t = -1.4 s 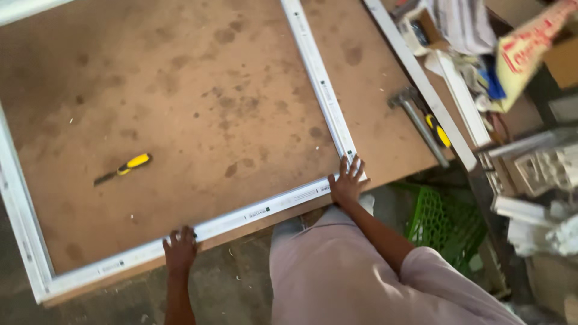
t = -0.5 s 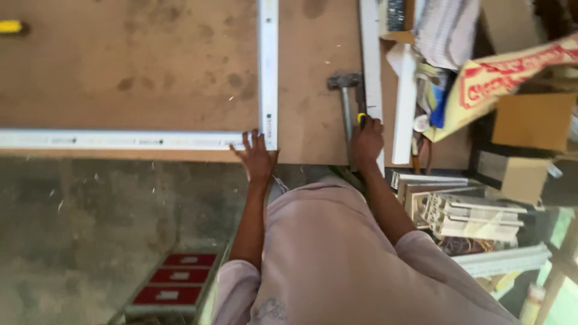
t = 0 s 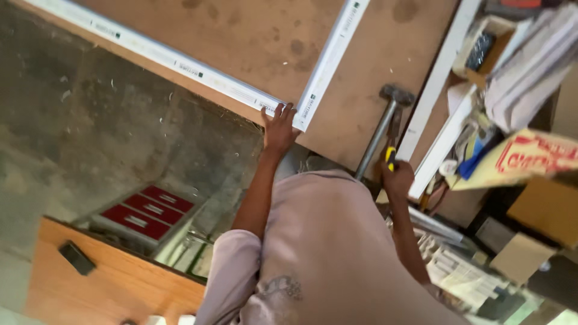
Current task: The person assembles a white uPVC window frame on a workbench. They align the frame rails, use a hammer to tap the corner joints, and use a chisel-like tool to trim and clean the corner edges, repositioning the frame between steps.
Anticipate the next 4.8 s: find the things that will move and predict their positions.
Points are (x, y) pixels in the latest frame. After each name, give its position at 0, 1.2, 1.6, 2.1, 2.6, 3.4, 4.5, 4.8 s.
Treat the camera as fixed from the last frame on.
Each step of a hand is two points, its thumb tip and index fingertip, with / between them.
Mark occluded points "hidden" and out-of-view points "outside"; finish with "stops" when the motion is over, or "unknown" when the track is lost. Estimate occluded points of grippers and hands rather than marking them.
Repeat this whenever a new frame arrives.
white uPVC window frame: (221, 83) (273, 109) (275, 108) (278, 109) (282, 112) (279, 113) stops
metal-handled hammer: (382, 126) (382, 126) (382, 126) (403, 113) (418, 110) (442, 116) (448, 118) (413, 122)
long yellow and black chisel: (391, 153) (350, 99) (349, 99) (352, 97) (352, 99) (352, 103) (348, 109) (346, 109)
left hand: (301, 133)/(296, 110) (349, 97)/(344, 80) (347, 96)/(344, 84) (349, 104)/(346, 85) (347, 104)/(347, 86) (348, 108)/(346, 90) (342, 114)/(340, 97) (340, 111)/(339, 96)
right hand: (380, 159)/(393, 160) (360, 104)/(354, 93) (360, 100)/(357, 87) (391, 113)/(388, 115) (421, 106)/(417, 113) (450, 113)/(433, 112) (457, 117)/(443, 115) (417, 120)/(409, 123)

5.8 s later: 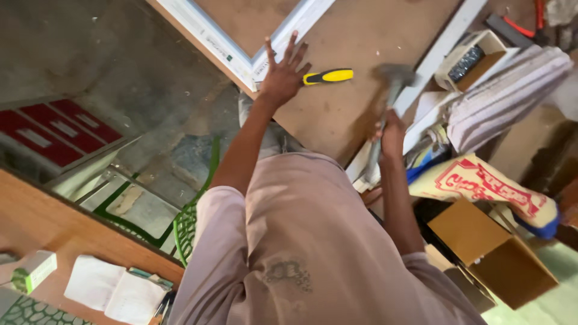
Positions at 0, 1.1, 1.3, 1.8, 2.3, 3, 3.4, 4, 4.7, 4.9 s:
white uPVC window frame: (235, 60) (217, 59) (244, 56) stops
metal-handled hammer: (387, 113) (355, 128) (352, 141) (341, 160) (300, 156) (142, 121) (129, 100) (128, 97) (96, 159) (116, 140)
long yellow and black chisel: (313, 79) (299, 87) (305, 101) (254, 111) (206, 106) (173, 88) (175, 77) (180, 81) stops
left hand: (306, 80)/(310, 63) (290, 85)/(298, 71) (296, 97)/(303, 82) (233, 111)/(251, 90) (206, 99)/(218, 101) (181, 81)/(187, 97) (183, 82)/(193, 91) (179, 80)/(191, 92) (180, 93)/(189, 94) (185, 93)/(193, 95)
right hand: (391, 109)/(385, 116) (358, 125)/(351, 130) (354, 141)/(346, 142) (344, 158)/(338, 154) (314, 141)/(307, 144) (135, 105)/(139, 104) (130, 80)/(135, 86) (143, 85)/(142, 91) (77, 120)/(91, 126) (111, 116)/(117, 118)

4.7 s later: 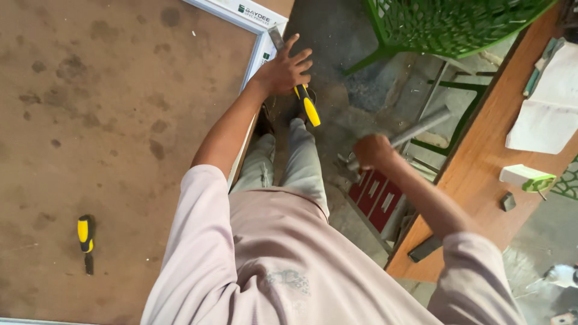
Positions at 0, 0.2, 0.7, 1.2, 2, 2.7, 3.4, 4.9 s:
white uPVC window frame: (253, 23) (253, 23) (253, 23) (253, 23) (253, 23) (253, 23) (253, 23) (209, 82)
metal-handled hammer: (393, 142) (370, 131) (374, 164) (365, 131) (371, 138) (373, 126) (407, 109) outside
long yellow and black chisel: (301, 90) (299, 90) (302, 92) (299, 86) (302, 87) (303, 82) outside outside
left hand: (309, 86)/(306, 78) (307, 82)/(306, 74) (307, 84)/(306, 76) (309, 81)/(307, 71) (304, 81)/(309, 71) (303, 76)/(312, 66) outside (232, 173)/(249, 176)
right hand: (361, 163)/(364, 154) (350, 140)/(350, 137) (355, 177)/(357, 171) (343, 141)/(343, 136) (352, 165)/(354, 161) (345, 144)/(348, 138) (370, 111)/(376, 101) (109, 36)/(109, 20)

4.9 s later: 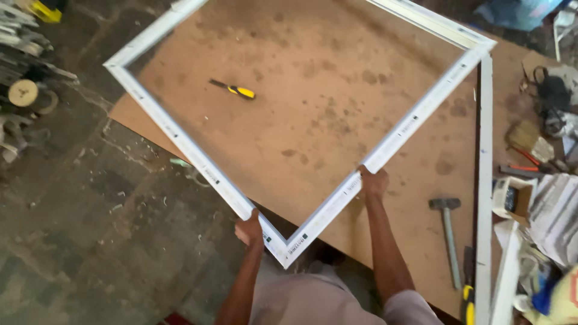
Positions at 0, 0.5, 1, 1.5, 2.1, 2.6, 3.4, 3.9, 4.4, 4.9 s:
white uPVC window frame: (330, 209) (283, 217) (226, 201) (228, 184) (223, 177) (174, 153) (180, 135) (178, 134) (180, 138) (168, 133)
short yellow and black chisel: (233, 89) (233, 89) (233, 89) (233, 89) (233, 89) (231, 92) (178, 120) (176, 118) (183, 121) (163, 120)
left hand: (257, 204)/(249, 216) (163, 170)/(142, 166) (152, 120)/(138, 117) (166, 113)/(151, 112) (169, 114)/(154, 108) (202, 83)/(195, 68) (195, 78)/(193, 77) (192, 79)/(189, 77) (196, 80)/(192, 77) (186, 77)/(180, 72)
right hand: (358, 163)/(365, 164) (253, 211)/(250, 209) (244, 212)/(248, 195) (252, 203)/(260, 184) (256, 194)/(260, 179) (254, 109)/(258, 102) (212, 124)/(210, 120) (211, 123)/(209, 118) (221, 124)/(218, 117) (198, 132)/(193, 125)

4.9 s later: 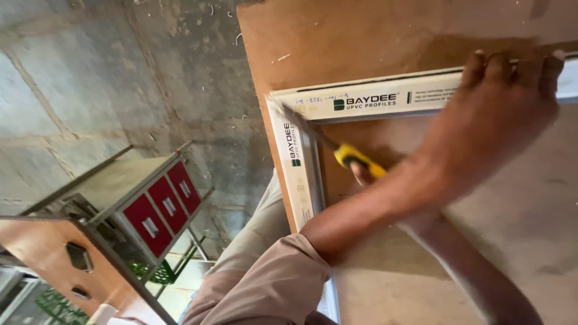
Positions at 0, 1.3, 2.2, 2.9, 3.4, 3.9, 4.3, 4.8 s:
white uPVC window frame: (330, 104) (339, 104) (333, 103) (332, 102) (339, 108) (345, 109) (346, 111) (340, 109)
short yellow and black chisel: (343, 153) (354, 162) (345, 165) (320, 141) (366, 176) (369, 177) (366, 169) (349, 160)
left hand: (525, 91)/(545, 53) (463, 93)/(470, 63) (471, 92)/(468, 60) (451, 96)/(464, 67) (473, 103)/(470, 73) (480, 104)/(473, 81) (481, 106)/(474, 87) (473, 101)/(462, 75)
right hand: (367, 179)/(374, 172) (393, 204)/(393, 192) (374, 198)/(372, 190) (360, 171)/(359, 166) (401, 211)/(402, 210) (398, 209)/(403, 210) (392, 203)/(398, 199) (365, 186)/(370, 175)

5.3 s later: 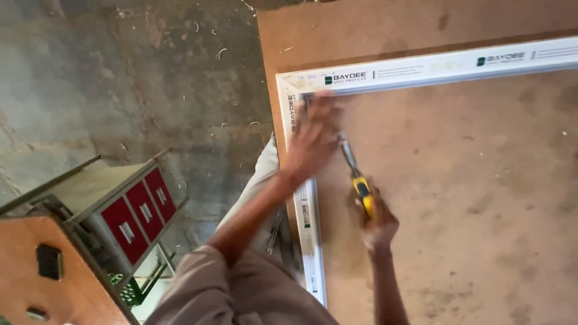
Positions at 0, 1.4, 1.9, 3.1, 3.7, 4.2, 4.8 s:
white uPVC window frame: (343, 81) (308, 218) (309, 219) (486, 267) (343, 257) (332, 259) (316, 247)
short yellow and black chisel: (358, 179) (416, 202) stops
left hand: (339, 134)/(337, 98) (262, 67)/(258, 81) (322, 248)/(309, 247) outside/(482, 296) (242, 133)/(238, 130) (256, 64)/(252, 68) (326, 59)/(321, 68)
right hand: (359, 199)/(376, 187) outside outside outside (379, 312)/(376, 295) outside outside/(326, 324)

